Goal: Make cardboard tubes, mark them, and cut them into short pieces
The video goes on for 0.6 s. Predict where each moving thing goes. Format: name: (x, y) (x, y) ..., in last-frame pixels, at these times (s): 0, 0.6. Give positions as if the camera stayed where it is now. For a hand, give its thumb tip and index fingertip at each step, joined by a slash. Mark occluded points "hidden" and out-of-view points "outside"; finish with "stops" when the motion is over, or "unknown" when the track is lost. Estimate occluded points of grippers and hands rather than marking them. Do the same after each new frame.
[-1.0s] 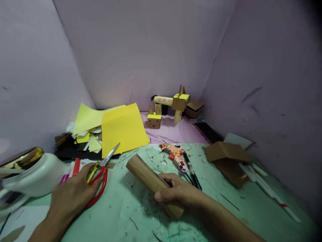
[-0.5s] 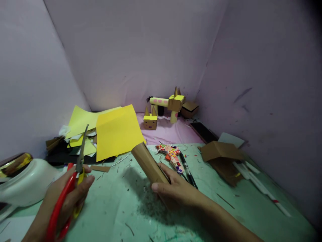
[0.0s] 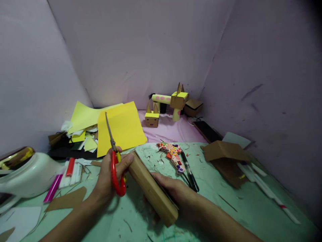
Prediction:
brown cardboard tube: (152, 188) (154, 197)
left hand: (134, 152)/(122, 151) (136, 159)/(122, 156)

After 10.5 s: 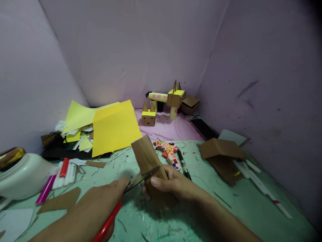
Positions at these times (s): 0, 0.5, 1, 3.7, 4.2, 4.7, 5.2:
scissors with red and yellow handles: hidden hidden (102, 173) (90, 172) (68, 190) (80, 174) hidden
brown cardboard tube: (152, 172) (161, 167) (156, 172) (153, 175) (154, 174) (158, 175) (157, 178)
right hand: (154, 180)/(145, 181) (174, 164)/(151, 172) (162, 171)/(145, 173) (151, 179)/(150, 176) (151, 178)/(150, 175) (158, 174)/(152, 175) (162, 182)/(151, 182)

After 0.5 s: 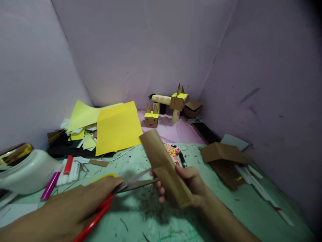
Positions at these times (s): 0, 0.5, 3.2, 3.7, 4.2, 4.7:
scissors with red and yellow handles: hidden (105, 172) (94, 170) (76, 186) (87, 171) hidden
brown cardboard tube: (165, 169) (159, 173) (156, 176) (157, 175) (162, 176) (161, 179)
right hand: (178, 166)/(155, 173) (166, 172)/(148, 174) (155, 180)/(153, 178) (155, 179)/(153, 176) (162, 175)/(155, 176) (166, 183)/(155, 183)

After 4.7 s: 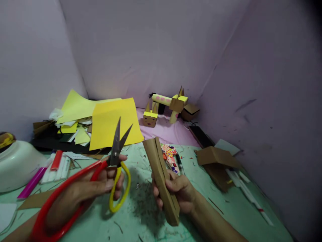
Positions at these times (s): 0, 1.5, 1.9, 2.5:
right hand: (168, 185)/(154, 184) (154, 193)/(151, 187) (153, 191)/(151, 186) (153, 190)/(149, 182)

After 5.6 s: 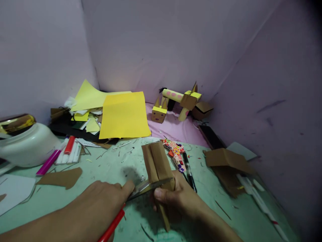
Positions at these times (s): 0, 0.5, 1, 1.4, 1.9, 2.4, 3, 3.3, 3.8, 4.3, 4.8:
scissors with red and yellow handles: (131, 198) (126, 191) (130, 191) (132, 191) (132, 190) (133, 190) (132, 192) (132, 194) (130, 201) (133, 200) (126, 197)
brown cardboard tube: (162, 180) (161, 174) (155, 176) (157, 174) (155, 176) (155, 175) (153, 175) (154, 176) (160, 188) (157, 183) (156, 181)
left hand: (122, 213)/(126, 204) (126, 201)/(127, 204) unknown
right hand: (155, 197)/(155, 200) (157, 191)/(156, 187) (149, 204)/(152, 201) (154, 196)/(153, 199) (153, 201)/(153, 197) (149, 201)/(154, 197) (145, 201)/(151, 201) (146, 202)/(151, 199) (153, 209)/(145, 206) (145, 208)/(146, 198) (147, 203)/(146, 194)

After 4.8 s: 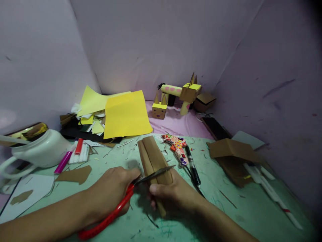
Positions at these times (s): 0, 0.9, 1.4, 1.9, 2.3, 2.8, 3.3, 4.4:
scissors with red and yellow handles: (131, 189) (135, 187) (135, 184) (138, 188) (138, 184) (134, 177) (116, 145) (112, 150)
brown cardboard tube: (156, 173) (158, 171) (159, 172) (154, 175) (155, 173) (160, 192) (163, 179) (159, 165)
left hand: (123, 198)/(134, 194) (128, 193)/(136, 193) (128, 193)/(135, 191) (126, 194)/(129, 195) (129, 191)/(134, 190) (137, 179)/(135, 183) (121, 146)/(120, 142) (153, 171)/(159, 158)
right hand: (147, 192)/(149, 185) (145, 192)/(149, 181) (150, 192)/(151, 186) (148, 201)/(148, 191) (147, 197)/(148, 187) (149, 203)/(149, 194) (159, 196)/(150, 163) (156, 169)/(154, 155)

